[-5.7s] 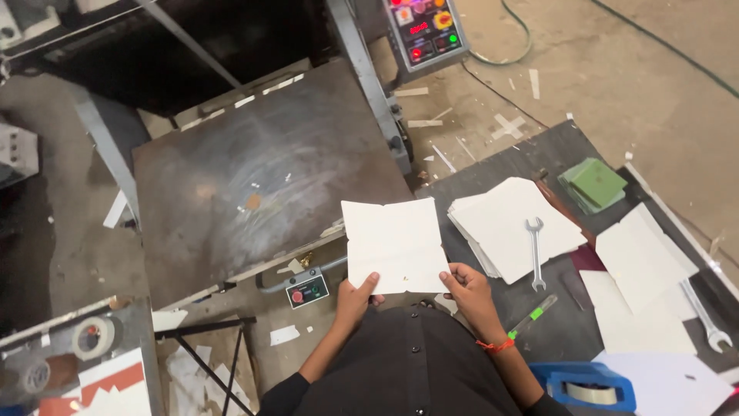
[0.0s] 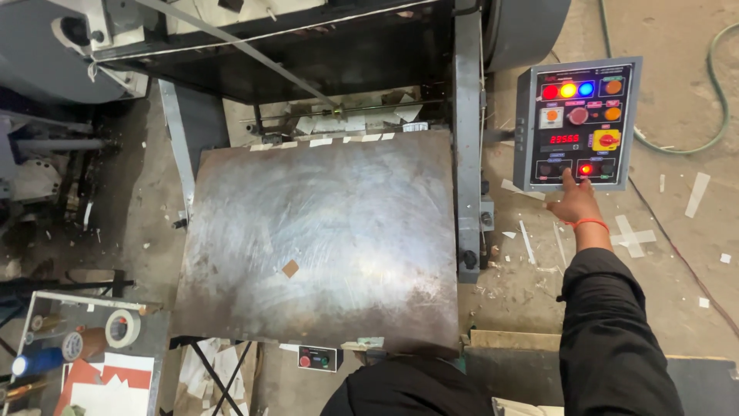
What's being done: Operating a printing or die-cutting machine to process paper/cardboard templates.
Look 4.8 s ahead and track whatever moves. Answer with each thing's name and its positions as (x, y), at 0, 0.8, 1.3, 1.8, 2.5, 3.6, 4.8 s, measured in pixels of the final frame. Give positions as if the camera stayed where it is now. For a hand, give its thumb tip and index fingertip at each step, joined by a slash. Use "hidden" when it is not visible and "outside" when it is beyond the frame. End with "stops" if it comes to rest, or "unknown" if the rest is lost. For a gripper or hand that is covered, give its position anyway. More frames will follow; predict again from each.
white die-cut card with small logo: hidden outside outside (84, 395) (57, 387) (2, 401) outside

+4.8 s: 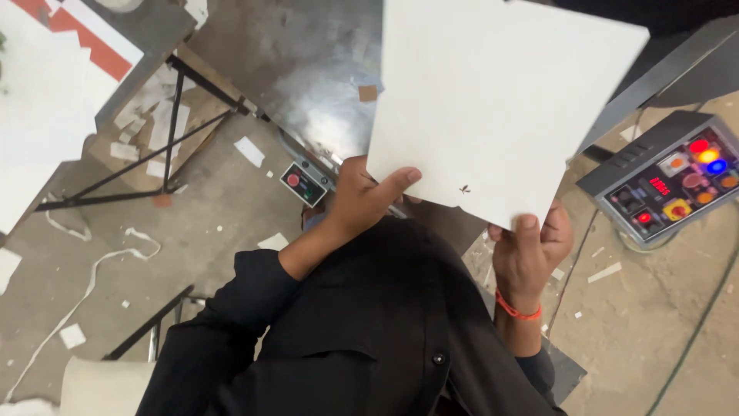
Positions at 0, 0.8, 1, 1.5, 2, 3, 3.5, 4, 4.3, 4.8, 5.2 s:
white die-cut card with small logo: (491, 102) (469, 100) (468, 101) (501, 105) (446, 119) (180, 44) stops
left hand: (418, 174)/(420, 175) (409, 160)/(412, 173) (406, 162)/(407, 173) (409, 170)/(412, 172) (377, 171)/(381, 176) (170, 168)/(181, 164) (288, 221)/(285, 221) (320, 178)/(323, 178) (333, 194)/(331, 197) (339, 185)/(334, 185) (336, 169)/(333, 169)
right hand: (533, 216)/(524, 202) (468, 213)/(455, 218) (467, 214)/(454, 216) (466, 216)/(452, 216) (488, 233)/(481, 233) (421, 250)/(420, 248) (420, 304)/(417, 313) (378, 405)/(374, 404) (388, 412)/(387, 404) outside/(387, 407) (377, 411)/(377, 406)

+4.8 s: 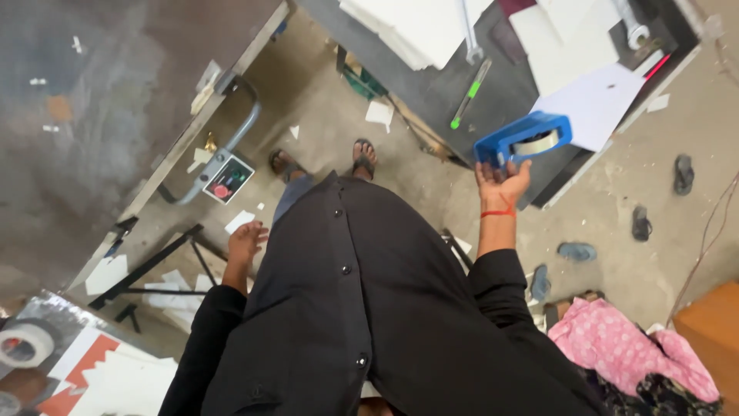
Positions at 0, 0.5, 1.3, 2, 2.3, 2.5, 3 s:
piece of clear tape: hidden hidden hidden (288, 167) (226, 168) (225, 158) (199, 119)
left hand: (258, 224)/(262, 225) (240, 230)/(243, 230) (239, 237)/(241, 235) (234, 193)/(244, 188) (214, 162)/(225, 158) (224, 160)/(222, 158) (184, 135)/(194, 127)
right hand: (529, 163)/(508, 161) (514, 165)/(509, 166) (512, 170)/(510, 169) (292, 161)/(292, 159) (235, 126)/(242, 166) (228, 119)/(236, 157) (198, 104)/(197, 110)

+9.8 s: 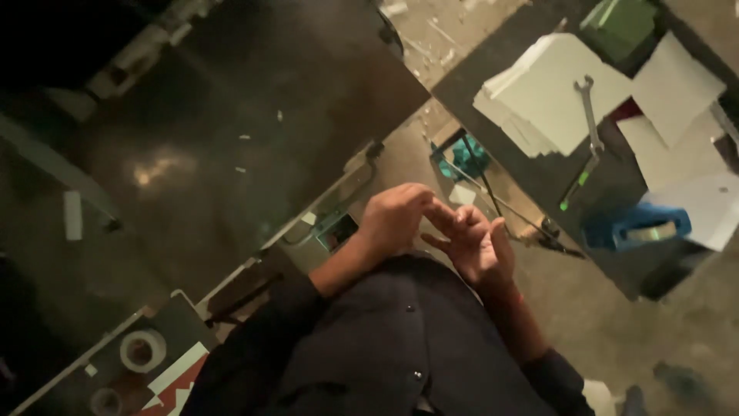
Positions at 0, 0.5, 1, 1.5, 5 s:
left hand: (422, 212)/(430, 199) (377, 188)/(376, 183) (317, 192)/(315, 190) (266, 188)/(261, 188) unknown
right hand: (507, 218)/(462, 222) (451, 176)/(413, 199) (387, 152)/(364, 187) (296, 147)/(300, 178) unknown

